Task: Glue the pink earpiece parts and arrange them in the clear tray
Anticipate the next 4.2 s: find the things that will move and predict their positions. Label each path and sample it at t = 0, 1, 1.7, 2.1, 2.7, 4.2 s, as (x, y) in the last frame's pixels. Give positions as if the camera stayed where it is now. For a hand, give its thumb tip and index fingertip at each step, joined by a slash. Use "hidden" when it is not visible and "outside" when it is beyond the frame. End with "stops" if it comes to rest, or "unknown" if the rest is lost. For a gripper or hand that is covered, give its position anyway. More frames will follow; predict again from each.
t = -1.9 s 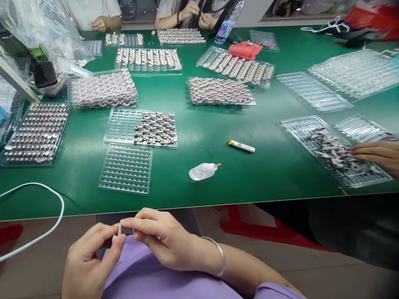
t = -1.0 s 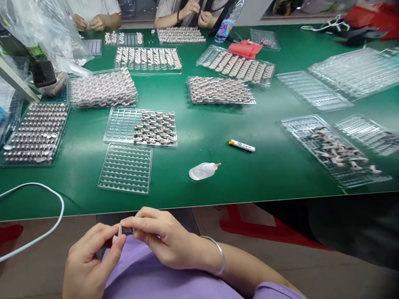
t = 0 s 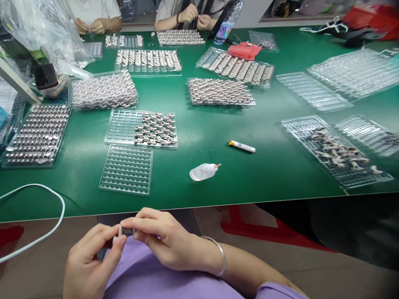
pale pink earpiece part: (120, 233) (119, 232) (118, 232) (118, 231) (126, 235) (132, 236)
small metal tool with blue-white handle: (132, 231) (130, 233) (130, 233) (130, 231) (144, 220) (145, 227)
left hand: (123, 240)/(124, 233) (120, 239)/(122, 231) (120, 239)/(122, 230) (120, 238)/(123, 230) (126, 242)/(129, 245) (130, 229)/(128, 251)
right hand: (138, 235)/(120, 226) (135, 237)/(118, 226) (136, 237)/(117, 225) (136, 235)/(118, 225) (127, 225)/(128, 226) (143, 235)/(136, 224)

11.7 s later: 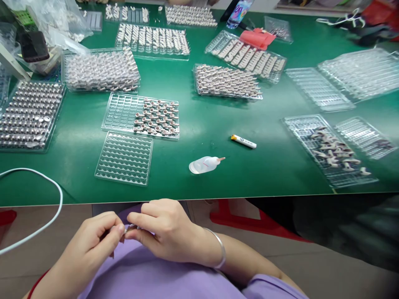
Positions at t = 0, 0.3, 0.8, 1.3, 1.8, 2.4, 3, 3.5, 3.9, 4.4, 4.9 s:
small metal tool with blue-white handle: (135, 227) (134, 226) (134, 225) (134, 225) (143, 217) (134, 221) stops

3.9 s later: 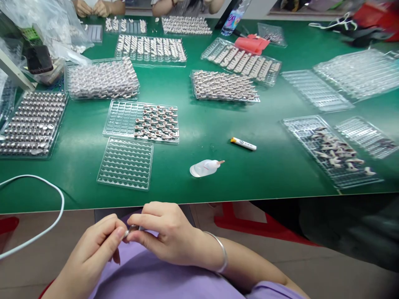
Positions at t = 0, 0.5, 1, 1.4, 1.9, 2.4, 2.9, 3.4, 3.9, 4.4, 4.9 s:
left hand: (124, 226)/(119, 253) (124, 226)/(119, 254) (123, 228)/(118, 255) (124, 226)/(118, 256) (122, 226)/(118, 255) (121, 234)/(124, 252) stops

